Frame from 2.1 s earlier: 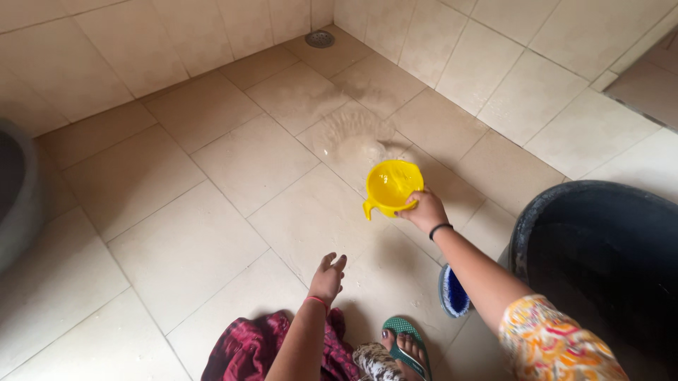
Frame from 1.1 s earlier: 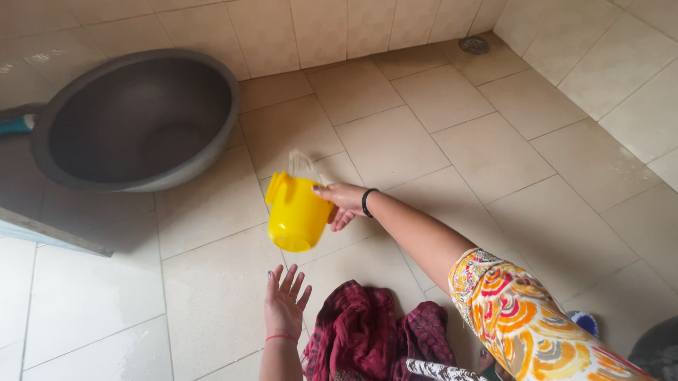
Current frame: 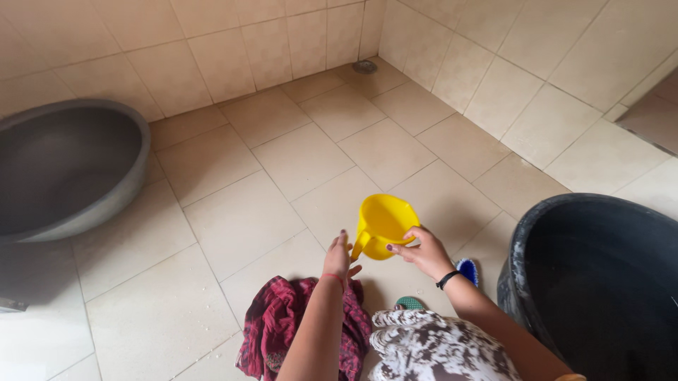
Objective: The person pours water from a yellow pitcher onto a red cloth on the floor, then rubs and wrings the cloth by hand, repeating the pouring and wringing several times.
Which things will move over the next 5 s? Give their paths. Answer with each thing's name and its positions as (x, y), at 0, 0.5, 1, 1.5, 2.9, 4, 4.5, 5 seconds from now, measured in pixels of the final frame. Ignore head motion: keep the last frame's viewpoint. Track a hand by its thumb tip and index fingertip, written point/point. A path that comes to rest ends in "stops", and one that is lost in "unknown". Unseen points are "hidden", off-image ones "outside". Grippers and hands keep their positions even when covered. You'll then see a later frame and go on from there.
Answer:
yellow plastic pitcher: (386, 225) (487, 234) (567, 282) (580, 342) (407, 241) (339, 263) (331, 245) (342, 238)
dark red patterned cloth: (297, 328) (297, 328) (297, 328) (297, 328) (297, 328) (294, 279) (279, 280) (286, 273)
left hand: (344, 232)/(346, 234) (458, 213)/(445, 194) (519, 288)/(531, 249) (508, 279)/(515, 238) (354, 249)/(348, 244) (348, 294)/(329, 269) (326, 303)/(308, 284) (326, 297)/(303, 279)
right hand: (392, 247)/(403, 244) (492, 244)/(507, 246) (557, 286)/(586, 286) (554, 340)/(557, 325) (426, 269)/(432, 260) (360, 282)/(357, 256) (338, 280)/(336, 270) (361, 265)/(361, 244)

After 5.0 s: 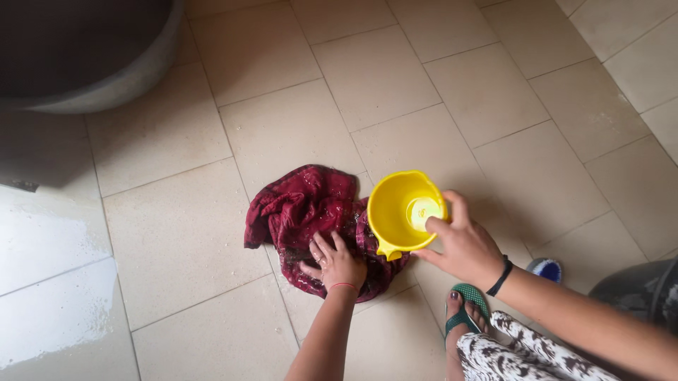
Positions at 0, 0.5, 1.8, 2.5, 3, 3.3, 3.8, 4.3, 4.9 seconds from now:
yellow plastic pitcher: (407, 212) (548, 216) hidden hidden hidden hidden hidden hidden hidden
dark red patterned cloth: (323, 231) (345, 239) (343, 245) (330, 214) (341, 252) (341, 246) (336, 259) (343, 277) (329, 248)
left hand: (357, 262)/(335, 233) (480, 212)/(480, 197) (275, 216)/(260, 207) (322, 220)/(311, 209) (329, 205)/(308, 207) (359, 232)/(352, 238) (343, 257)/(338, 250) (328, 224)/(327, 231) (336, 244)/(326, 242)
right hand: (422, 254)/(429, 227) (535, 264)/(542, 255) (366, 207)/(365, 190) (357, 213)/(357, 210) (362, 205)/(365, 194) (373, 232)/(368, 229) (348, 246)/(352, 237) (349, 236)/(342, 231) (336, 251)/(338, 241)

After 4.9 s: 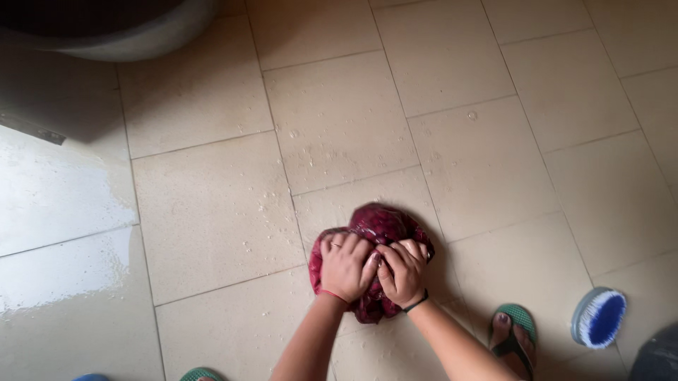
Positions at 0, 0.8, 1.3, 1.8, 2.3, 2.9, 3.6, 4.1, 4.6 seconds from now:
dark red patterned cloth: (373, 258) (367, 272) (367, 280) (380, 296) (380, 303) (367, 273) (376, 276) (387, 290) (381, 283)
left hand: (378, 251)/(367, 246) (377, 233)/(365, 235) (372, 265)/(365, 264) (369, 257)/(371, 264) (376, 280)/(367, 287) (294, 247)/(280, 244) (373, 263)/(365, 260) (382, 278)/(376, 278) (369, 267)/(361, 264)
right hand: (378, 259)/(380, 246) (383, 234)/(384, 234) (385, 265)/(388, 261) (380, 244)/(381, 243) (382, 266)/(387, 264) (435, 244)/(451, 226) (379, 259)/(382, 253) (398, 284)/(399, 282) (382, 271)/(388, 267)

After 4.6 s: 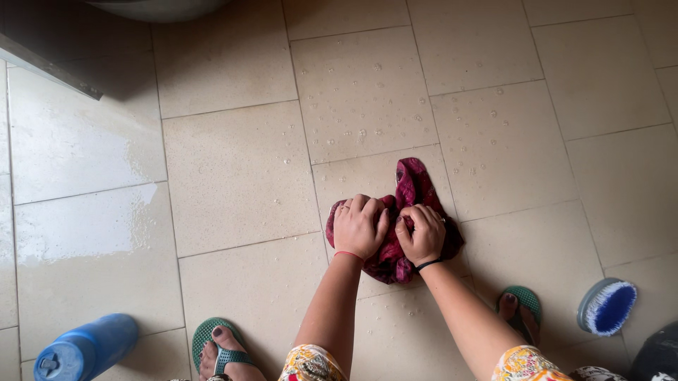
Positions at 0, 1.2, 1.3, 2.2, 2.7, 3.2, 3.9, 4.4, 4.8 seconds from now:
dark red patterned cloth: (396, 228) (403, 242) (401, 240) (390, 221) (394, 231) (400, 213) (398, 214) (403, 229) (383, 236)
left hand: (387, 211)/(380, 209) (389, 217)/(378, 217) (388, 215)/(377, 215) (346, 196)/(332, 186) (396, 177)/(394, 182) (397, 186)/(394, 189) (363, 194)/(360, 185) (378, 174)/(374, 171) (385, 216)/(376, 217)
right hand: (399, 217)/(404, 215) (401, 209)/(402, 202) (398, 208)/(400, 201) (416, 207)/(422, 190) (403, 177)/(401, 185) (401, 179)/(403, 184) (425, 202)/(431, 178) (430, 172)/(412, 167) (391, 214)/(399, 201)

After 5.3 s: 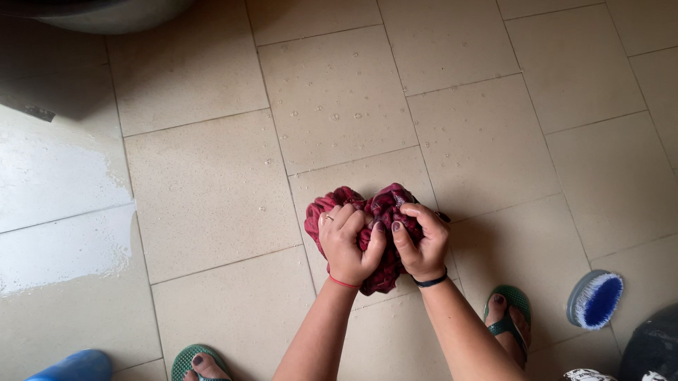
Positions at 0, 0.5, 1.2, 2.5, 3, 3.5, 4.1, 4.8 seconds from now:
dark red patterned cloth: (373, 235) (363, 231) (390, 246) (377, 261) (382, 305) (377, 312) (383, 321) (380, 312)
left hand: (378, 227)/(368, 230) (345, 217)/(343, 210) (370, 197)/(378, 206) (308, 214)/(328, 231) (364, 287)/(355, 267) (386, 339)/(373, 305) (376, 301)/(369, 288) (368, 274)/(357, 267)
right hand: (396, 225)/(403, 211) (396, 218)/(413, 192) (408, 192)/(400, 198) (417, 209)/(422, 205) (381, 286)/(387, 259) (380, 333)/(383, 306) (384, 303)/(389, 290) (381, 275)/(388, 260)

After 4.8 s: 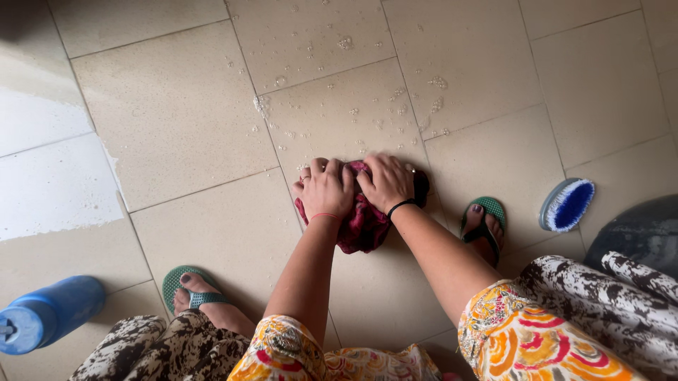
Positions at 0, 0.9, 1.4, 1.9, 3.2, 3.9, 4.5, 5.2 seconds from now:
dark red patterned cloth: (360, 206) (359, 204) (357, 220) (355, 219) (359, 225) (357, 214) (362, 195) (356, 228)
left hand: (347, 170)/(336, 166) (295, 154)/(317, 154) (356, 191)/(342, 168) (368, 242)/(358, 215) (351, 190)/(345, 190) (312, 160)/(287, 159) (316, 148)/(326, 151) (370, 248)/(358, 220)
right hand: (360, 173)/(367, 160) (423, 140)/(400, 138) (355, 200)/(357, 178) (361, 246)/(366, 220) (362, 195)/(371, 196) (384, 177)/(397, 155) (407, 145)/(390, 156) (364, 250)/(364, 226)

